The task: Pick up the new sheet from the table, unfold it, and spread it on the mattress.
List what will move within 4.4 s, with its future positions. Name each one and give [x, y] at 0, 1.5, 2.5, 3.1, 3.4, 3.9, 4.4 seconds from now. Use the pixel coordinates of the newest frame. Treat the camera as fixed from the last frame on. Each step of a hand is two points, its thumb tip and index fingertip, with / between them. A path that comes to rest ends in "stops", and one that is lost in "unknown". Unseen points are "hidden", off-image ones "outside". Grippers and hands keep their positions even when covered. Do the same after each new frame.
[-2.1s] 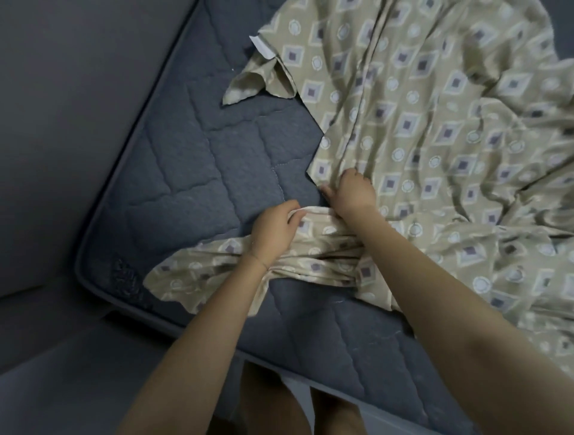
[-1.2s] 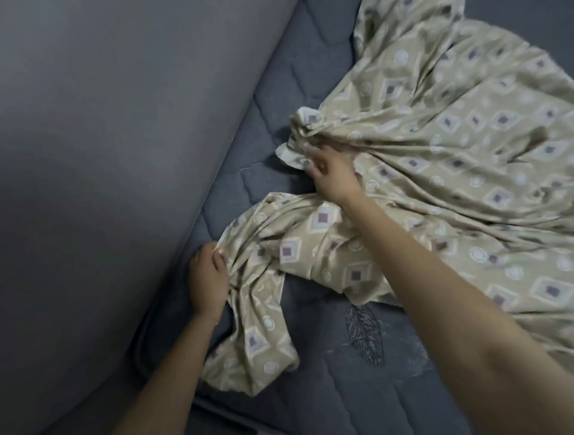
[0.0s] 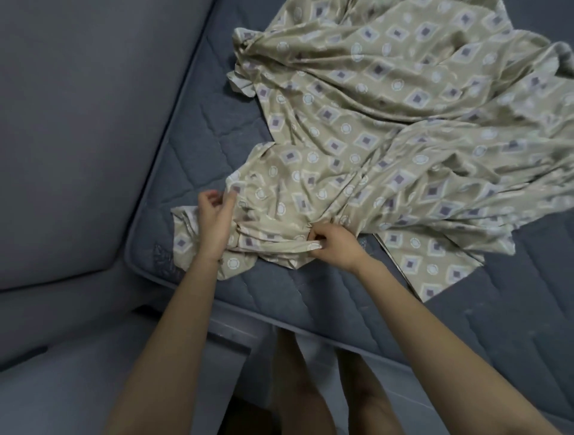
beige diamond-patterned bed sheet: [377, 130] [375, 119] [463, 122] outside outside outside hidden
left hand: [234, 191]/[225, 192] [313, 208]/[326, 195] [451, 206]/[444, 203] outside outside outside outside
right hand: [308, 255]/[312, 248] [379, 222]/[408, 240] [519, 207]/[518, 213] outside outside unknown

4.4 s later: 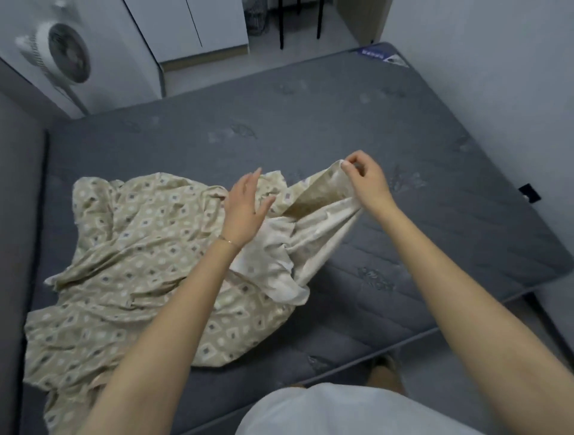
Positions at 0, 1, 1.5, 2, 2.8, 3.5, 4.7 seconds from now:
beige diamond-patterned bed sheet: [161, 251] [308, 228] [357, 199] [425, 188] [455, 173] [461, 159] [483, 150]
left hand: [271, 197]/[258, 173] [369, 193]/[370, 208] [495, 167]/[483, 157] [493, 139]/[511, 133] [515, 153]/[509, 152] [520, 117]/[519, 118] [524, 143]/[518, 148]
right hand: [344, 164]/[345, 173] [440, 152]/[436, 158] [482, 155]/[482, 165] [486, 161]/[481, 166] [562, 113]/outside [562, 118]/[556, 136] outside/[573, 137]

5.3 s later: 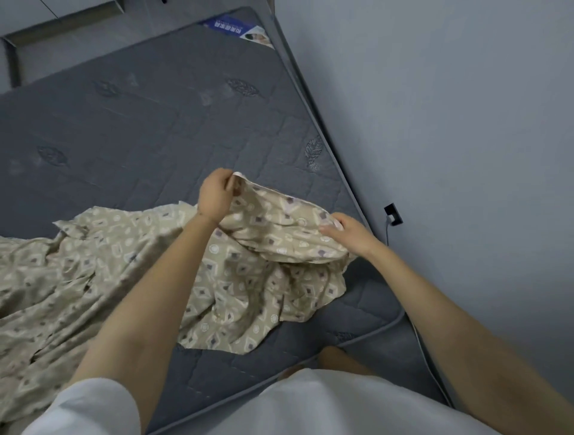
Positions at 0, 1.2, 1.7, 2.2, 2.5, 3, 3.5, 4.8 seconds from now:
beige diamond-patterned bed sheet: [126, 265] [104, 279] [97, 293] [112, 282] [103, 284] [129, 254] [158, 249] [201, 245]
left hand: [230, 178]/[232, 191] [163, 260]/[164, 257] [162, 308]/[153, 306] [123, 280]/[128, 279] [112, 293]/[118, 291] [150, 249]/[152, 248] [189, 219]/[189, 215] [292, 299]/[284, 291]
right hand: [317, 228]/[321, 229] [253, 227]/[265, 196] [200, 252]/[202, 237] [184, 251]/[190, 229] [167, 214]/[174, 219] [181, 171]/[188, 162] [229, 200]/[236, 195] [330, 242]/[326, 246]

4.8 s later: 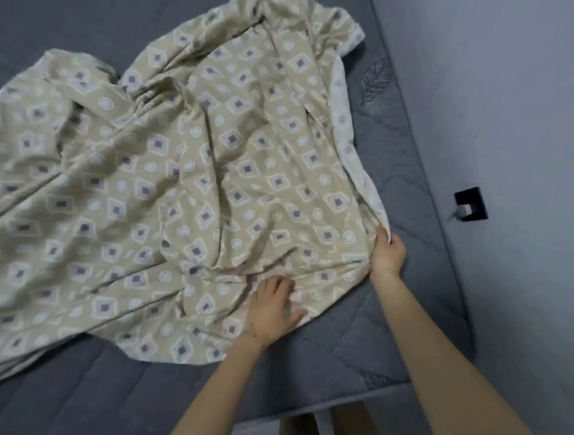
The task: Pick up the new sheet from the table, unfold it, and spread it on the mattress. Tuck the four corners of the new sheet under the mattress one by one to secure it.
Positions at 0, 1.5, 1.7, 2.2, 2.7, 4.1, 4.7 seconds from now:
beige diamond-patterned bed sheet: [170, 197] [294, 282] [245, 307] [190, 172] [190, 172] [190, 172] outside
left hand: [305, 310]/[293, 292] [445, 380]/[446, 381] [403, 392]/[405, 381] outside outside outside outside
right hand: [380, 229]/[372, 234] [491, 367]/[491, 348] [464, 394]/[467, 361] outside unknown

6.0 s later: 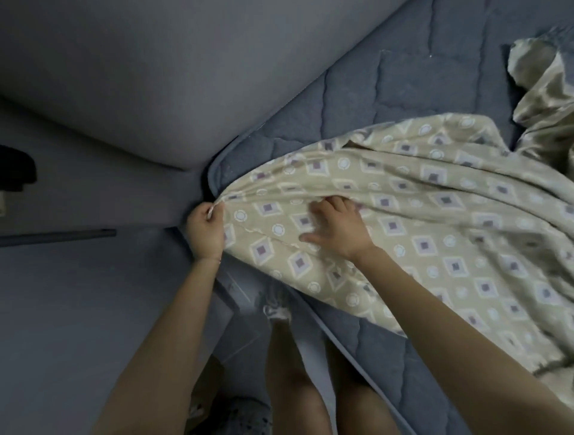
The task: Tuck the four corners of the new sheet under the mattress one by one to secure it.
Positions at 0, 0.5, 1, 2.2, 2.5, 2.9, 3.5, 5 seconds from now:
beige diamond-patterned bed sheet: [475, 233] [430, 236] [433, 244] [411, 245] [380, 261] [360, 234] [351, 226] [481, 289]
left hand: [220, 204]/[215, 224] [208, 220]/[212, 230] [242, 232]/[242, 244] [221, 246]/[214, 237] [253, 178]/[244, 158] [240, 148]/[242, 147] [248, 153]/[238, 136] [313, 306]/[316, 307]
right hand: [301, 238]/[314, 211] [284, 224]/[290, 229] [298, 192]/[309, 188] [277, 175]/[283, 167] [328, 158]/[335, 144] [316, 107]/[319, 113] [302, 105]/[299, 94] [391, 345]/[394, 339]

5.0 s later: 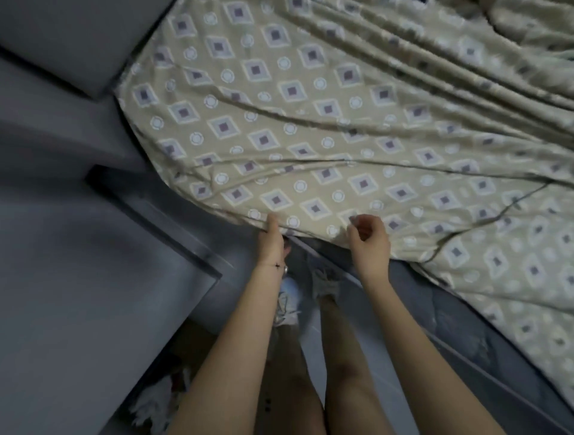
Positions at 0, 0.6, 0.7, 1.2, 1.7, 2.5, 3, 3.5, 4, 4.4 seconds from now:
beige diamond-patterned bed sheet: [422, 135] [446, 181] [445, 180] [415, 204] [410, 224] [419, 237] [435, 253] [509, 263] [552, 268] outside
left hand: [271, 216]/[277, 222] [264, 251]/[260, 245] [273, 257]/[271, 251] [219, 281]/[219, 275] [249, 299]/[247, 291] [293, 310]/[291, 303] [297, 324]/[275, 317] [416, 337]/[418, 324] [495, 361]/[503, 332] [530, 291]/[526, 287]
right hand: [352, 225]/[356, 220] [390, 243]/[385, 235] [394, 241]/[387, 233] [326, 295]/[321, 294] [337, 309]/[336, 316] [369, 321]/[363, 310] [360, 349]/[353, 351] [474, 353]/[487, 353] [526, 356]/[524, 352] [531, 336]/[498, 340]

